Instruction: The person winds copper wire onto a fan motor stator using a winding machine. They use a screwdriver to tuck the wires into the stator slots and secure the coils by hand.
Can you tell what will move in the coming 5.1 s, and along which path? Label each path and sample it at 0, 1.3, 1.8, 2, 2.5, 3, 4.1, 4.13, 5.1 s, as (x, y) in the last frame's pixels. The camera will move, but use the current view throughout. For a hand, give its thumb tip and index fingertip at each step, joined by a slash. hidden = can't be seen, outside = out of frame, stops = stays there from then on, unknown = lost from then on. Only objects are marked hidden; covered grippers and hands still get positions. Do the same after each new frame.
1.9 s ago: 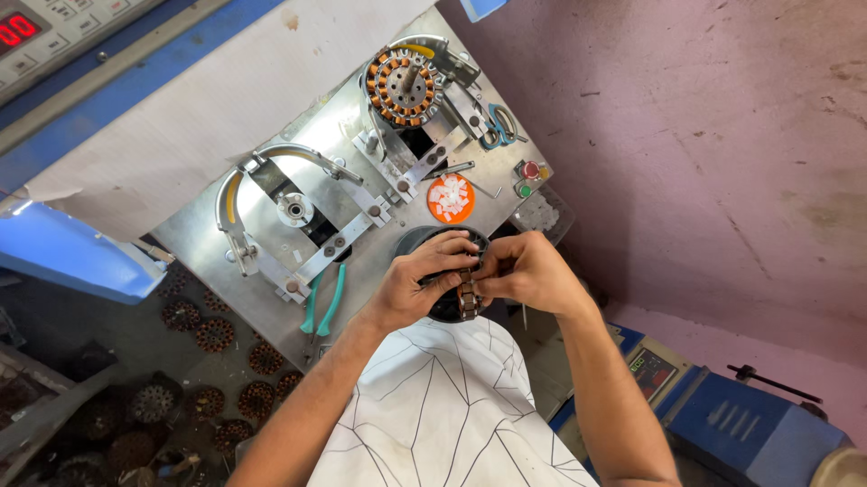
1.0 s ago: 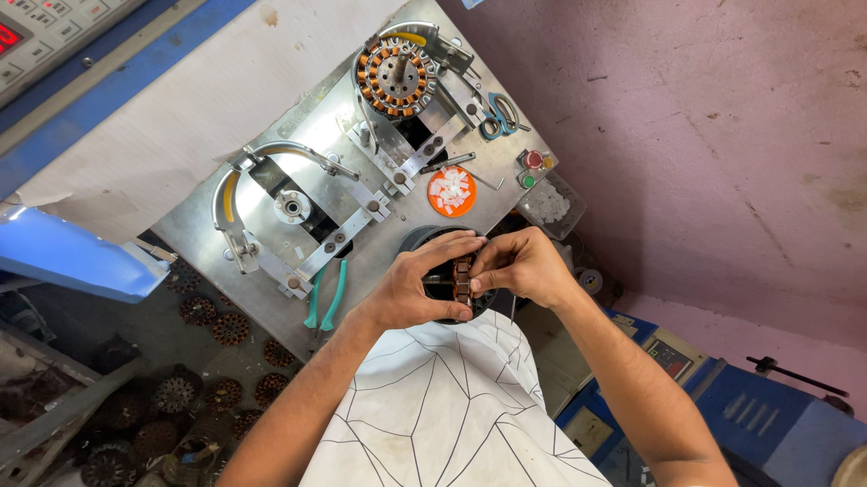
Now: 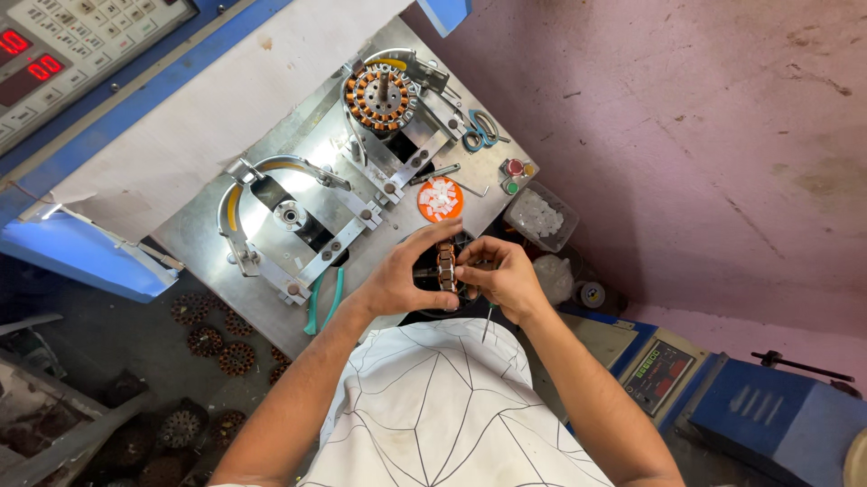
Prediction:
copper-wound stator with shaft: (446, 266) (440, 250) (439, 252) (441, 248) (442, 258) (439, 249) (436, 242) (436, 244) (431, 257)
green-handled screwdriver: (489, 313) (454, 264) (451, 271) (471, 272) (518, 274) (455, 154) (386, 131) (386, 131) (411, 140)
left hand: (457, 308)/(460, 223) (438, 279)/(454, 218) (436, 278)/(453, 221) (437, 268)/(454, 221) (449, 277)/(455, 212) (454, 289)/(447, 207) (452, 264)/(439, 219) (452, 264)/(439, 222) (448, 297)/(434, 215)
right hand: (459, 274)/(463, 263) (447, 270)/(453, 236) (442, 268)/(457, 252) (440, 279)/(430, 270) (489, 271)/(556, 250) (432, 159)/(433, 138) (357, 131)/(393, 99) (357, 132)/(392, 99) (395, 146)/(413, 98)

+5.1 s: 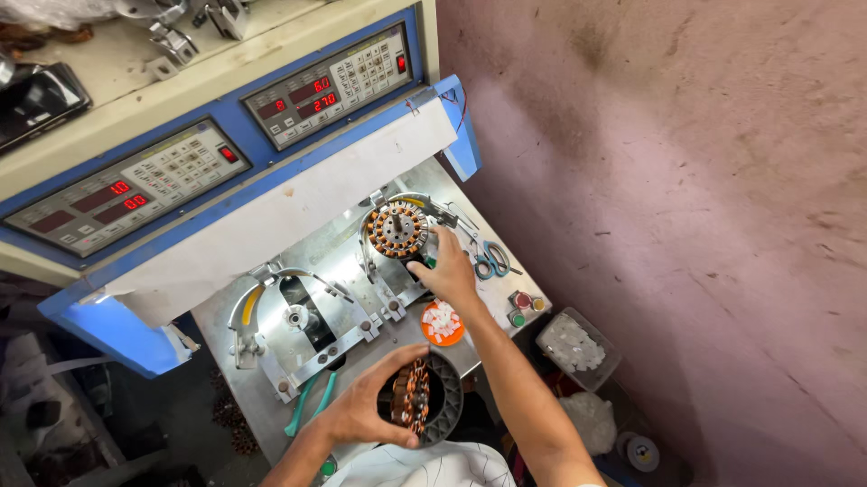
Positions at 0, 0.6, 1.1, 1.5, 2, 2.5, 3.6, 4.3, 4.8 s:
copper-wound stator with shaft: (410, 396) (408, 400) (399, 400) (393, 412) (403, 405) (404, 408) (403, 406) (405, 413) (411, 413)
green-handled screwdriver: (429, 262) (459, 433) (503, 391) (475, 428) (407, 459) (429, 454) (431, 371) (492, 321) (486, 356)
left hand: (416, 446)/(424, 350) (421, 438)/(423, 349) (419, 428)/(412, 355) (381, 419)/(406, 386) (398, 410)/(410, 388) (396, 409)/(408, 389) (396, 403)/(409, 386) (397, 409)/(414, 385) (403, 403)/(419, 383)
right hand: (413, 267)/(437, 226) (467, 363)/(455, 363) (492, 386)/(515, 353) (455, 426)/(505, 415) (409, 440)/(405, 475) (416, 429)/(432, 468) (426, 393)/(431, 366) (483, 316)/(483, 307) (463, 319)/(469, 313)

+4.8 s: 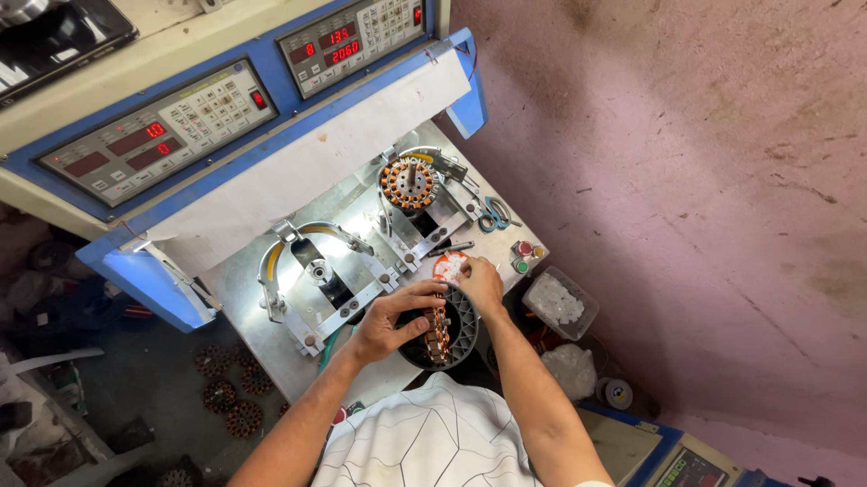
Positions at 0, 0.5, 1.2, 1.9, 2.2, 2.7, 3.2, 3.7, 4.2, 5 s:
copper-wound stator with shaft: (436, 331) (432, 333) (428, 319) stops
green-handled screwdriver: (490, 289) (495, 317) (482, 359) (481, 357) (476, 335) (466, 339) (454, 337) (467, 334) (463, 337) hidden
small white insulation piece: hidden (465, 302) (450, 348) (443, 341) (444, 317) (437, 319) (434, 316) (439, 316) (435, 317) (432, 314)
left hand: (428, 324)/(440, 305) (455, 326)/(453, 302) (445, 349)/(442, 345) (438, 341)/(436, 334) (421, 323)/(423, 291) (423, 328)/(433, 305) (422, 325)/(432, 307) (422, 325)/(430, 305) (423, 325)/(430, 305) (424, 318)/(431, 301)
right hand: (458, 276)/(462, 271) (479, 310)/(478, 302) (461, 351)/(460, 344) (451, 344)/(454, 337) (449, 323)/(454, 312) (443, 324)/(447, 318) (437, 324)/(440, 317) (444, 320)/(451, 314) (440, 322)/(447, 319) (431, 327)/(434, 317)

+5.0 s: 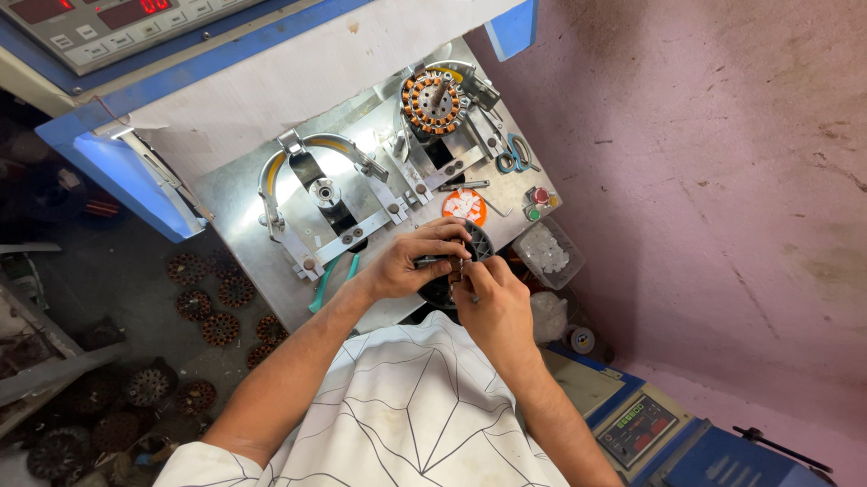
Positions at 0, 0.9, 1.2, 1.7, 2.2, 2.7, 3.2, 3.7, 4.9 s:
green-handled screwdriver: hidden hidden (490, 296) (495, 298) (494, 299) (484, 292) hidden hidden (487, 262)

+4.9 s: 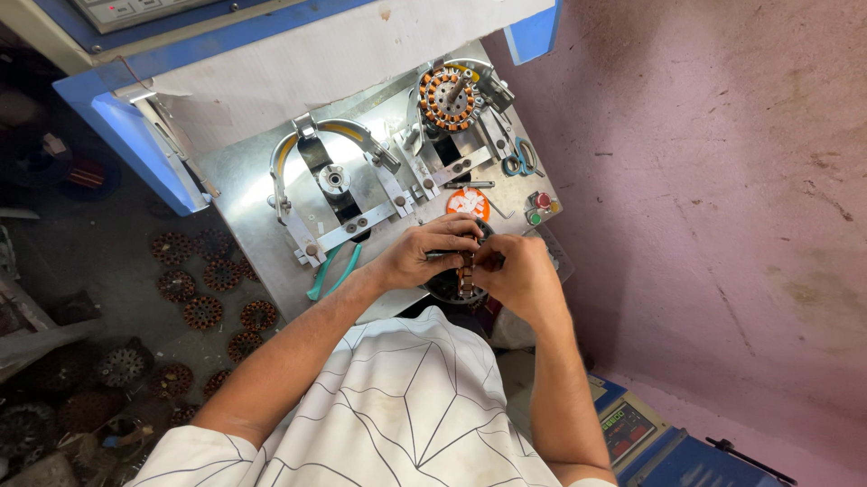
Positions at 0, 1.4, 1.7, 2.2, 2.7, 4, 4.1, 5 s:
green-handled screwdriver: (496, 261) (504, 269) (498, 278) (542, 258) (533, 260) (522, 306) (513, 309) (513, 302)
left hand: (462, 265)/(477, 245) (461, 286)/(478, 241) (455, 268)/(478, 238) (472, 298)/(484, 226) (477, 310)/(489, 237) (462, 271)/(479, 253) (461, 272)/(478, 253) (455, 274)/(471, 253)
right hand: (476, 275)/(480, 262) (468, 267)/(474, 256) (471, 273)/(477, 256) (549, 250)/(556, 246) (527, 253)/(546, 248) (492, 294)/(552, 305) (487, 295)/(539, 311) (487, 289)/(525, 313)

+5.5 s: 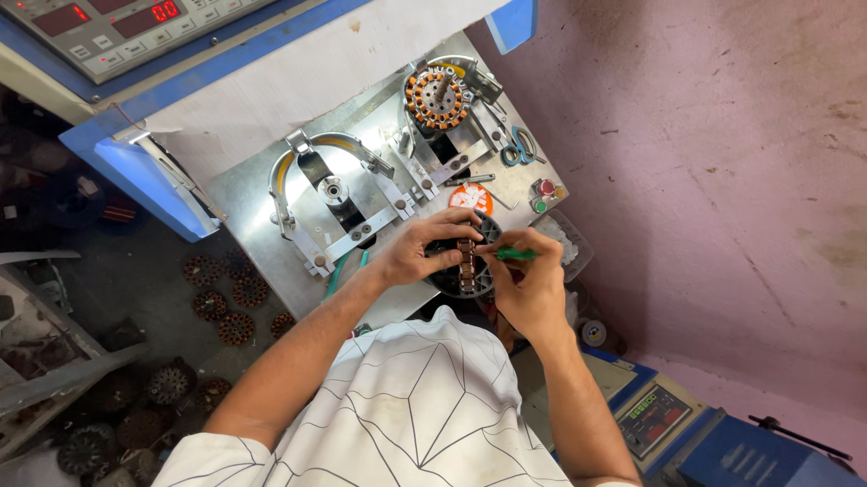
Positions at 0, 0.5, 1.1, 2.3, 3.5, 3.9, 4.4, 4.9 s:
copper-wound stator with shaft: (466, 262) (466, 264) (469, 263) (460, 260) (455, 238) (455, 238) (455, 257) (459, 244)
green-handled screwdriver: (509, 254) (514, 229) (508, 258) (490, 203) (504, 297) (498, 301) (496, 278) (499, 284)
small white insulation piece: hidden hidden hidden hidden (462, 282) (460, 281) (466, 254) (472, 248)
left hand: (462, 259)/(476, 238) (461, 253)/(475, 238) (470, 268)/(479, 221) (478, 294)/(477, 227) (458, 288)/(458, 274) (454, 284)/(451, 273) (464, 300)/(474, 222) (469, 282)/(476, 222)
right hand: (491, 254)/(509, 239) (492, 239)/(529, 200) (489, 257)/(509, 244) (485, 206)/(488, 203) (470, 286)/(471, 281) (461, 286)/(467, 279) (471, 260)/(477, 252) (473, 257)/(481, 252)

